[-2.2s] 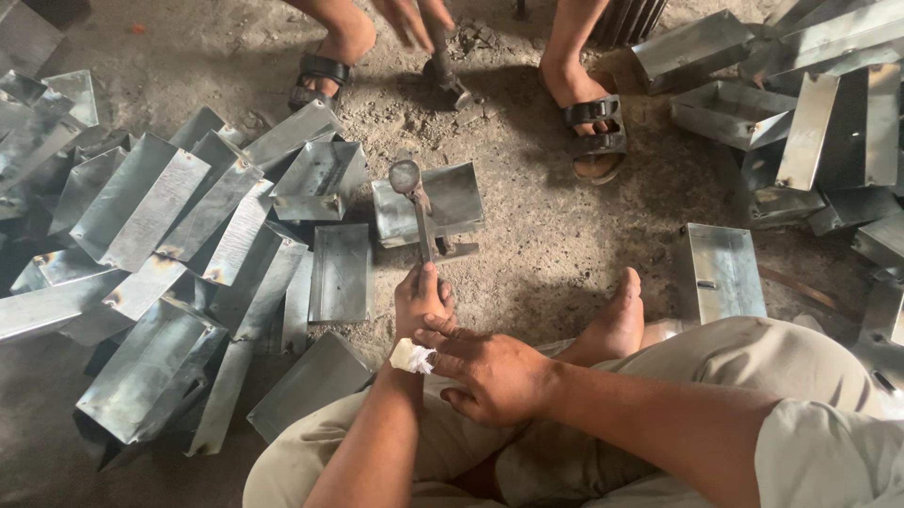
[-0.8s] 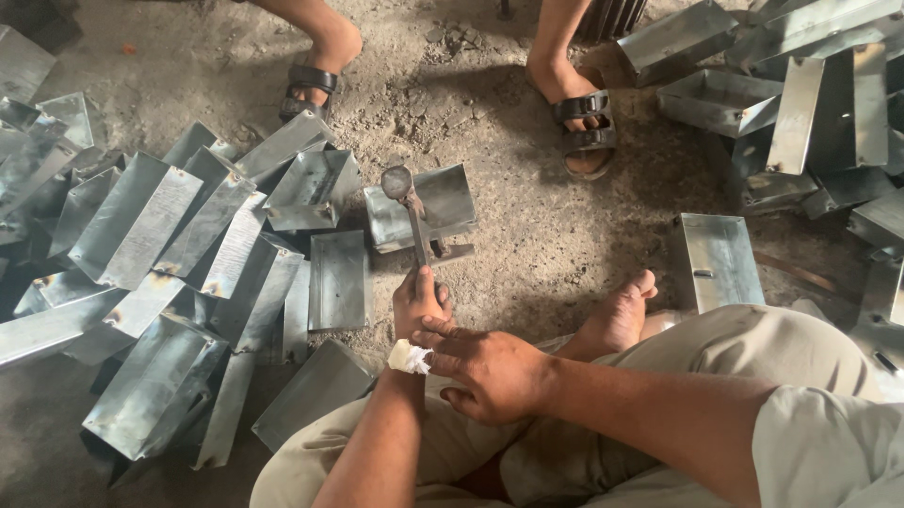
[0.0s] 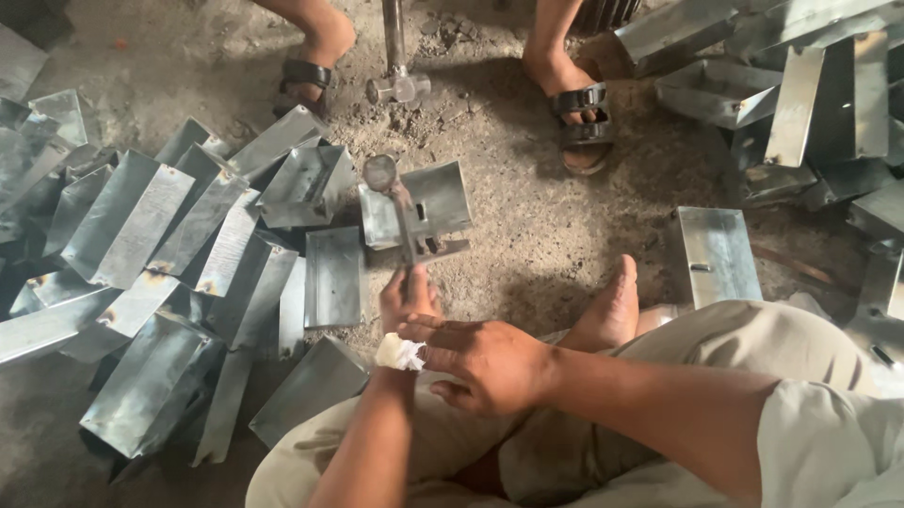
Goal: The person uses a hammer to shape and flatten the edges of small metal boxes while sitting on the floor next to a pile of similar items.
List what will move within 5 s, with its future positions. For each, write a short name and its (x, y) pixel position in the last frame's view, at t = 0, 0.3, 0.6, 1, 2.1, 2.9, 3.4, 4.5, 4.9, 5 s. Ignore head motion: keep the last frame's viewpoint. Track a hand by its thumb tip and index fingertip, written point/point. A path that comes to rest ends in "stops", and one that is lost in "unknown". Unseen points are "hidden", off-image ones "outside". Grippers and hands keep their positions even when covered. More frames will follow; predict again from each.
hammer-shaped metal punch: (403, 219) (477, 286) hidden hidden (516, 389) (516, 389) (516, 389) (516, 389) (516, 389) (494, 351)
galvanized metal box: (415, 205) (415, 205) (415, 205) (443, 221) outside hidden hidden hidden hidden hidden
galvanized metal box: (150, 384) (150, 384) (150, 384) (150, 384) (150, 384) (150, 384) (398, 309) (424, 201) (418, 207) (418, 207)
left hand: (420, 266)/(430, 269) (472, 352)/(467, 327) (501, 357)/(502, 321) (441, 261)/(447, 245) outside (218, 389)/(224, 386) (339, 298)/(341, 282) (416, 235)/(420, 230) (509, 335)/(484, 330) (541, 371)/(514, 356)
right hand: (446, 392)/(410, 351) (446, 399)/(443, 376) (458, 396)/(450, 369) (472, 394)/(435, 363) (527, 191)/(522, 159) (529, 257)/(530, 234) (517, 242)/(520, 221) (519, 238)/(532, 221) (527, 224)/(532, 195) (531, 223)/(533, 191)

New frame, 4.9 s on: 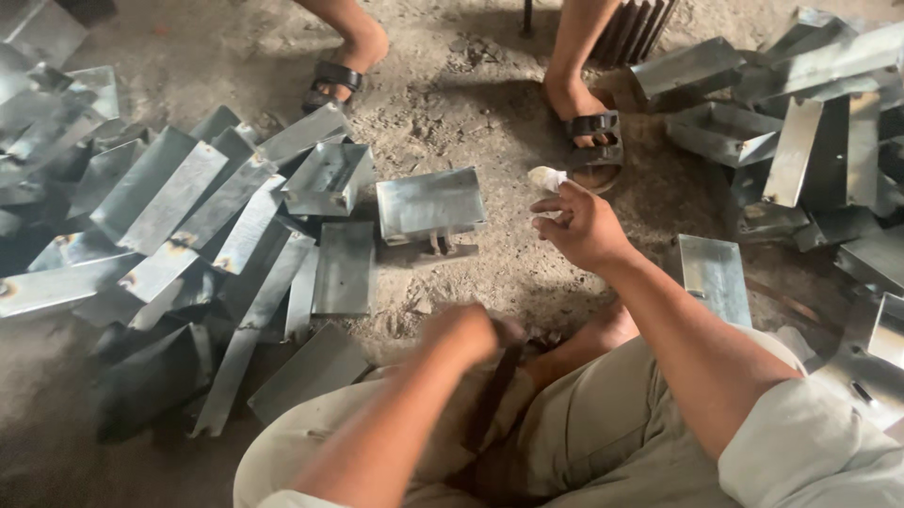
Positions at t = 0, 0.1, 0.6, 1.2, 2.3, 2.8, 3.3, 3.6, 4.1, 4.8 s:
hammer-shaped metal punch: (499, 381) (495, 338) (511, 326) (414, 217) (430, 209) (433, 212) (434, 204) (433, 213) (500, 327) (489, 366)
galvanized metal box: (429, 205) (429, 205) (429, 205) (429, 205) (429, 205) (429, 205) (429, 205) (429, 205) (429, 205) (418, 237)
left hand: (507, 331)/(483, 324) (536, 368)/(509, 353) (521, 344)/(506, 337) (427, 248)/(441, 261) (428, 241)/(442, 258) (429, 240)/(442, 255) (422, 248)/(435, 266) (421, 255)/(432, 267) (496, 345)/(488, 317) (381, 265)/(378, 259)
right hand: (536, 223)/(543, 197) (539, 223)/(544, 193) (594, 184)/(591, 162) (435, 320)/(428, 273) (440, 331)/(427, 284) (444, 334)/(432, 285) (440, 330)/(427, 278) (441, 337)/(427, 285) (496, 275)/(497, 231) (549, 208)/(553, 176)

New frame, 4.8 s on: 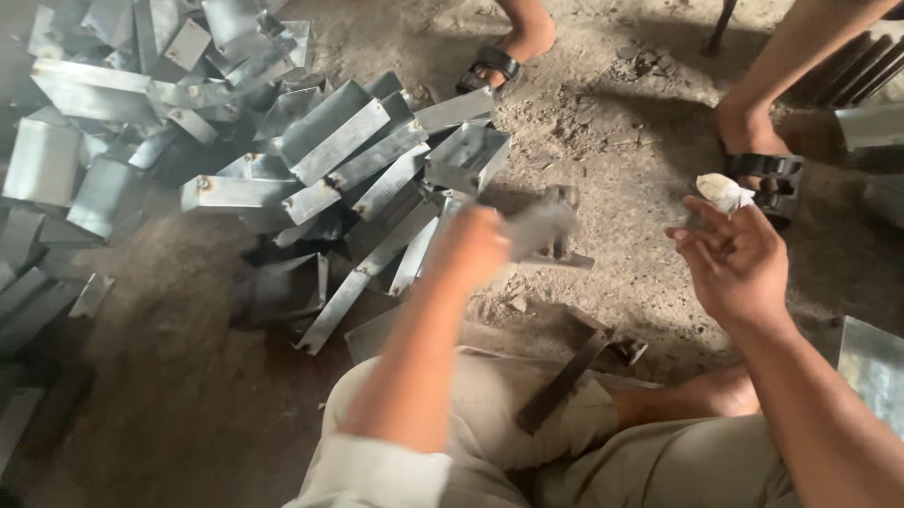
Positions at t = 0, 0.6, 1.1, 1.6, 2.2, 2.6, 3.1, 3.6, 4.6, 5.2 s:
hammer-shaped metal punch: (572, 370) (572, 370) (572, 370) (572, 370) (572, 370) (572, 370) (610, 290) (555, 215) (569, 216) (575, 217)
galvanized metal box: (370, 336) (409, 326) (447, 301) (555, 200) stops
left hand: (491, 245)/(488, 240) (389, 349)/(396, 336) (421, 296)/(425, 289) (532, 229)/(539, 226) (537, 227)/(544, 225) (592, 357)/(569, 340) (590, 314)/(593, 316) (542, 251)/(546, 270) (549, 250)/(552, 273) (551, 249)/(554, 275)
right hand: (686, 236)/(701, 205) (668, 245)/(682, 222) (670, 245)/(692, 204) (675, 240)/(697, 200) (669, 239)/(689, 214) (670, 236)/(690, 204) (723, 231)/(742, 188) (537, 329)/(533, 291) (545, 326)/(537, 291) (547, 326)/(539, 290)

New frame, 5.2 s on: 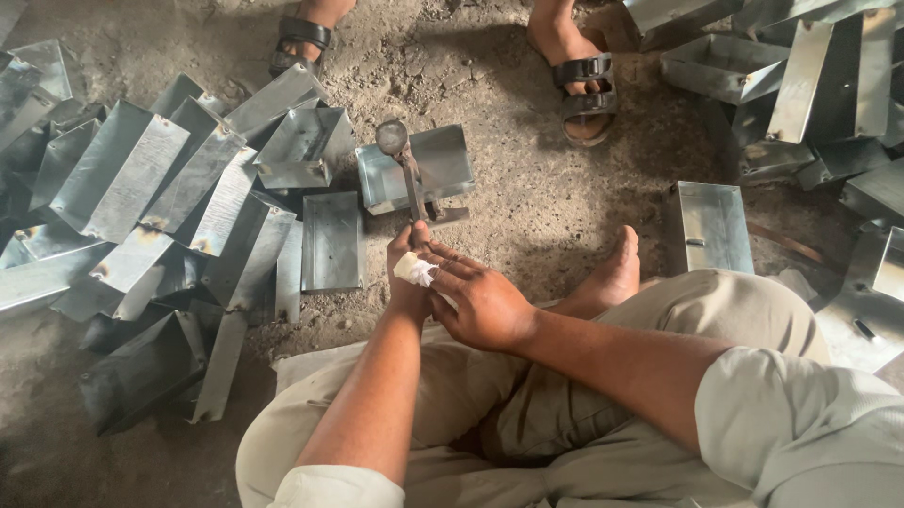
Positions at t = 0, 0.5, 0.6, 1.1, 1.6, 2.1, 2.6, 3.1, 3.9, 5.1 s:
hammer-shaped metal punch: (411, 183) (421, 183) (416, 178) (446, 197) (476, 365) stops
galvanized metal box: (414, 168) (414, 168) (414, 168) (414, 168) (414, 168) (337, 223) hidden hidden hidden hidden
dark gray metal box: (143, 371) (143, 371) (143, 371) (143, 371) (143, 371) (143, 371) (159, 366) (228, 331) (421, 167) (421, 162)
left hand: (420, 219)/(433, 243) (424, 220)/(435, 241) (421, 220)/(433, 241) (454, 270)/(456, 263) (470, 239)/(462, 215) (293, 238)/(298, 232) (160, 406)/(130, 380) (182, 363)/(178, 354) (411, 200)/(415, 194) (411, 194)/(413, 185)
right hand: (436, 298)/(415, 266) (437, 299)/(418, 268) (436, 302)/(419, 271) (438, 314)/(436, 290) (450, 317)/(436, 290) (471, 309)/(480, 301) (464, 297)/(455, 266) (460, 278)/(457, 262) (434, 337)/(417, 309) (435, 326)/(422, 304)

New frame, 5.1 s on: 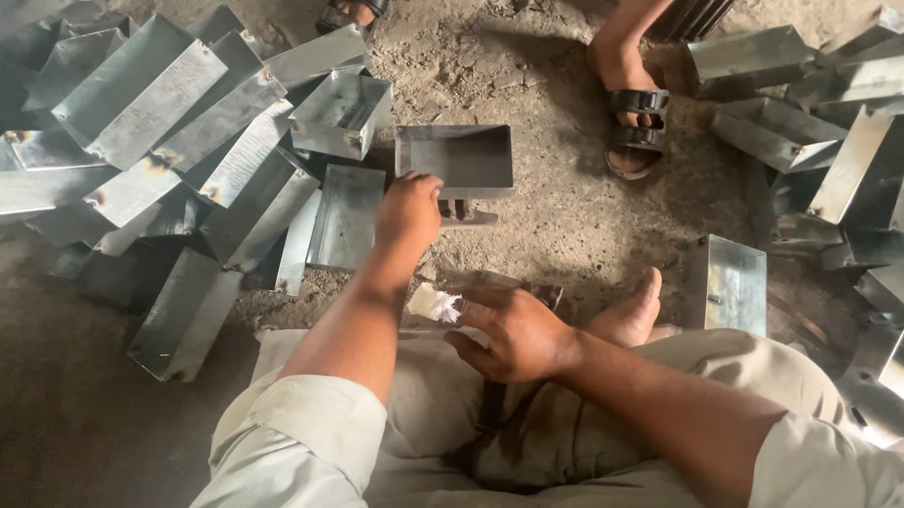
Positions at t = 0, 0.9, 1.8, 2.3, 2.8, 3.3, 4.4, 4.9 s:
hammer-shaped metal punch: (493, 398) (493, 398) (494, 190) (451, 178) (450, 174) (453, 173) (458, 172) (441, 175)
left hand: (436, 190)/(440, 181) (439, 190)/(441, 179) (480, 236)/(485, 246) (447, 208)/(453, 231) (444, 204)/(450, 226) (447, 203)/(451, 231) (448, 203)/(453, 230) (447, 224)/(439, 220)
right hand: (451, 341)/(442, 315) (453, 345)/(445, 318) (465, 351)/(470, 315) (444, 324)/(435, 274) (443, 328)/(435, 277) (449, 327)/(442, 279) (449, 328)/(443, 282) (448, 330)/(444, 289)

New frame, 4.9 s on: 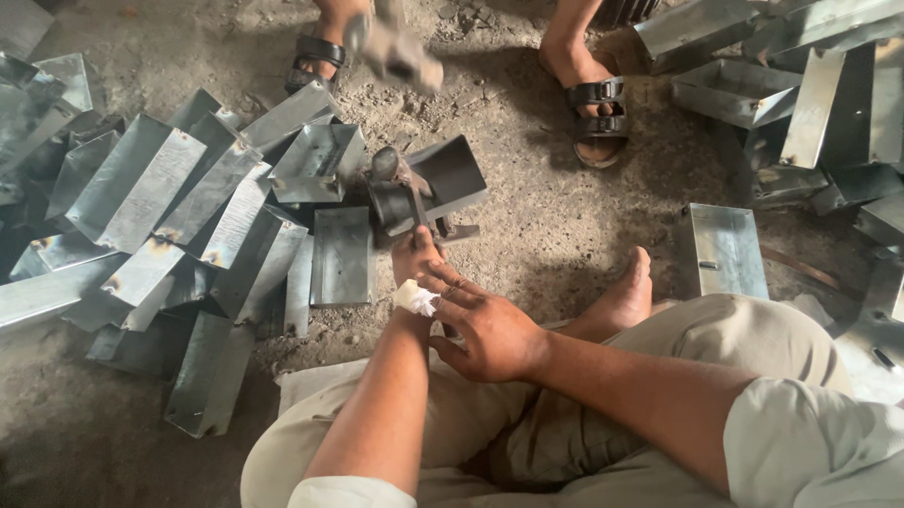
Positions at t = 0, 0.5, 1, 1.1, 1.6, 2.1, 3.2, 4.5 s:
hammer-shaped metal punch: (412, 200) (485, 264) (483, 336) stops
dark gray metal box: (427, 183) (427, 183) (438, 201) (442, 223) outside hidden hidden hidden
galvanized metal box: (209, 374) (209, 374) (209, 374) (209, 374) (209, 374) (236, 368) (419, 214) (418, 182)
left hand: (437, 243)/(429, 241) (482, 305)/(470, 284) (443, 241)/(446, 233) (431, 250)/(436, 243) (48, 446)/outside (239, 384)/(231, 380) (387, 228)/(399, 209) (487, 289)/(453, 272)
right hand: (439, 346)/(429, 308) (524, 203)/(533, 152) (534, 208)/(535, 156) (544, 203)/(547, 152) (542, 191)/(546, 141) (535, 179)/(542, 132) (536, 185)/(541, 137) (525, 181)/(530, 138)

